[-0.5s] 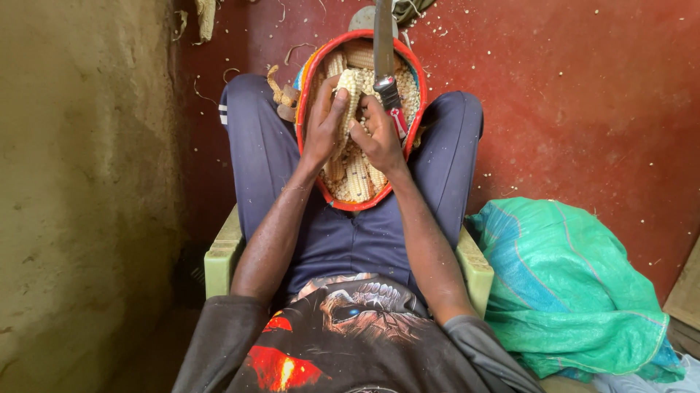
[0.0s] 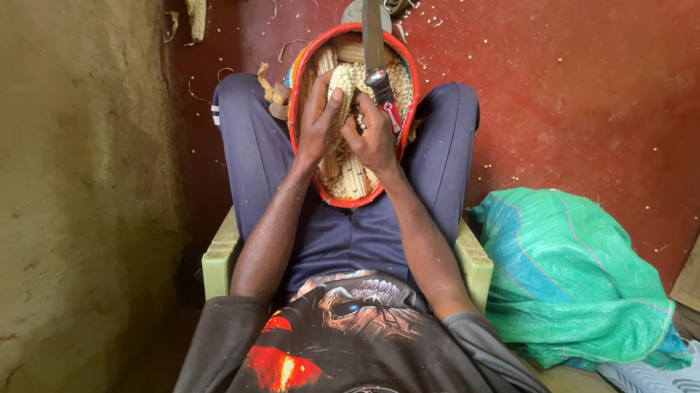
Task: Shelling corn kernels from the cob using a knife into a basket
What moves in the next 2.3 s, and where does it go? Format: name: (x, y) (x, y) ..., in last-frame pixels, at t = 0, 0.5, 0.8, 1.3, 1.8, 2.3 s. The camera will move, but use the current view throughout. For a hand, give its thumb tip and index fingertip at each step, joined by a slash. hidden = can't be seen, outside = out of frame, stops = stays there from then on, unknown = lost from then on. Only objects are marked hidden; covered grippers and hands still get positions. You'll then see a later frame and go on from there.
left hand: (339, 90)/(344, 73) (319, 81)/(336, 72) (318, 81)/(327, 66) (319, 84)/(332, 69) (329, 81)/(344, 67) (325, 88)/(345, 75)
right hand: (350, 121)/(355, 118) (338, 120)/(340, 102) (333, 122)/(337, 101) (346, 119)/(335, 123) (341, 114)/(340, 134) (349, 111)/(347, 131)

